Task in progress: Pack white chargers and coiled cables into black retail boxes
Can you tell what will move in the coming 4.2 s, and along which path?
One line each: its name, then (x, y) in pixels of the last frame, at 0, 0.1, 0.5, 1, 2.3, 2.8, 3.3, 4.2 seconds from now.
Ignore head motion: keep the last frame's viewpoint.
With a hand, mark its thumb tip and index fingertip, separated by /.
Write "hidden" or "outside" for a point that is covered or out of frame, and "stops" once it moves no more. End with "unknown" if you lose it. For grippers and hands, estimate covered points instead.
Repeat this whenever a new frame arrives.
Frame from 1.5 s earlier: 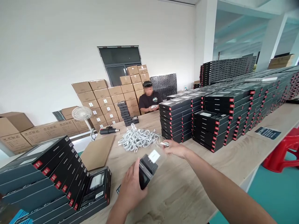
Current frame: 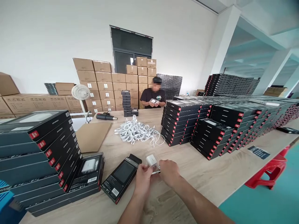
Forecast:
clear tray with white charger: (153, 164) (152, 164) (151, 162) (149, 164) (152, 165) (154, 167) (155, 165) (148, 161)
coiled white cable: (157, 170) (157, 170) (158, 170) (169, 160) (161, 171) (161, 175) (161, 173) (155, 168)
left hand: (155, 166)/(147, 168) (155, 166)/(147, 168) (154, 168)/(146, 171) (148, 164)/(145, 164) (159, 170)/(151, 157) (158, 173)/(153, 158) (158, 170)/(155, 161) (153, 166)/(148, 160)

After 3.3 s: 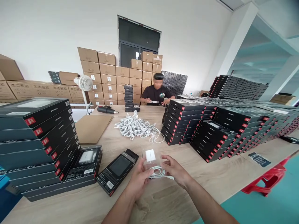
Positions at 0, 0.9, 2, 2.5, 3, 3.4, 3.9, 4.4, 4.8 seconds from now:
clear tray with white charger: (152, 162) (145, 158) (140, 161) (142, 164) (142, 167) (144, 167) (147, 168) (144, 168) (143, 167)
coiled white cable: (158, 172) (152, 166) (144, 172) (146, 174) (145, 178) (146, 179) (150, 178) (146, 178) (146, 177)
left hand: (155, 168)/(153, 159) (150, 164)/(145, 157) (147, 163)/(145, 151) (146, 168)/(145, 153) (145, 170)/(145, 157) (147, 171)/(146, 156) (148, 172)/(148, 157) (147, 171)/(146, 157) (145, 171)/(145, 158)
right hand: (160, 163)/(160, 158) (163, 167)/(163, 167) (150, 155)/(144, 149) (150, 156)/(144, 154) (152, 162)/(146, 156) (155, 172)/(149, 156) (157, 166)/(150, 158) (153, 165)/(148, 156) (152, 165)/(147, 155)

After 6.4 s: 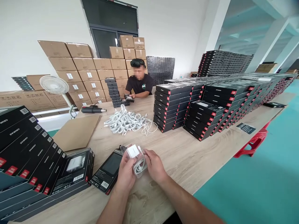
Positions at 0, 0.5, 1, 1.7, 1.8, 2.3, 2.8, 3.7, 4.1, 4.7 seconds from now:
black retail box: (108, 170) (108, 170) (118, 168) (131, 164) (130, 165) (136, 160) (134, 163) (134, 166) (134, 166) (138, 164)
clear tray with white charger: (136, 159) (140, 161) (152, 150) (143, 150) (142, 150) (145, 143) (132, 148) (133, 163) (133, 164) (137, 155)
coiled white cable: (139, 167) (143, 172) (146, 155) (138, 159) (137, 159) (139, 155) (135, 162) hidden hidden hidden
left hand: (138, 158)/(133, 147) (140, 164)/(143, 151) unknown
right hand: (146, 156)/(141, 151) (149, 149)/(146, 143) (161, 145)/(163, 143) (155, 146)/(154, 138) (158, 143)/(154, 139) (150, 151)/(146, 145) (138, 136)/(136, 138) (140, 153)/(139, 147) (139, 151)/(137, 153) (146, 141)/(144, 138)

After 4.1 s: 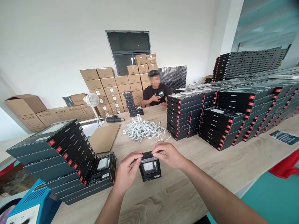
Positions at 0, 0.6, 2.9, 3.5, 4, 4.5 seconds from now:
black retail box: (150, 167) (154, 166) (100, 164) stops
clear tray with white charger: (149, 166) (152, 159) hidden hidden hidden hidden
black retail box: (223, 113) (223, 113) (199, 132) (151, 181) (148, 185) (148, 188)
clear tray with white charger: hidden hidden (197, 127) (149, 172) hidden hidden
left hand: (139, 160)/(143, 158) (144, 171)/(143, 158) (150, 154)/(159, 154) (155, 168)/(144, 154) (156, 188)/(154, 165) (154, 195)/(158, 163)
right hand: (153, 155)/(152, 157) (160, 146)/(158, 144) (197, 145)/(191, 137) (153, 177)/(154, 168) (158, 182)/(152, 168) unknown

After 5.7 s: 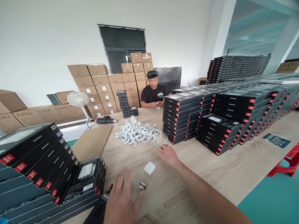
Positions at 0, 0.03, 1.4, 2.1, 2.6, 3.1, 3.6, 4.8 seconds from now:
loosely coiled white cable: (160, 139) (160, 138) (145, 159) (128, 173) (132, 176) (121, 145) (102, 141) (102, 141)
left hand: (136, 188)/(131, 171) (139, 185)/(135, 169) (133, 164)/(145, 157) (134, 166)/(135, 159) (131, 165)/(132, 160) (126, 165)/(123, 160) (149, 184)/(146, 169) (138, 163)/(140, 171)
right hand: (156, 152)/(159, 149) (156, 150)/(159, 144) (143, 151)/(141, 150) (141, 160)/(139, 157) (137, 165)/(136, 163) (125, 133)/(125, 133) (122, 143)/(123, 142) (145, 156)/(143, 158)

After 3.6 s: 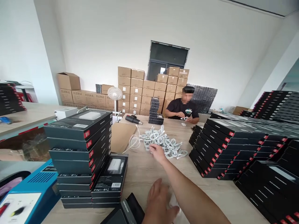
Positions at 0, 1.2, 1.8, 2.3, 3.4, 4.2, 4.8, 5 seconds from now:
coiled white cable: hidden (174, 180) (181, 185) (181, 185) (177, 183) (170, 182) stops
left hand: (172, 212)/(169, 190) (172, 181)/(169, 192) (178, 186)/(177, 199) (182, 194)/(178, 192) (180, 194)/(174, 180) (169, 189)/(166, 181) (172, 182)/(172, 189) (170, 183)/(169, 189)
right hand: (148, 147)/(148, 147) (182, 178)/(176, 178) (188, 177)/(182, 178) (186, 175)/(186, 180) (189, 179)/(183, 176) (176, 182)/(175, 180) (172, 180)/(169, 179) (172, 180)/(170, 182)

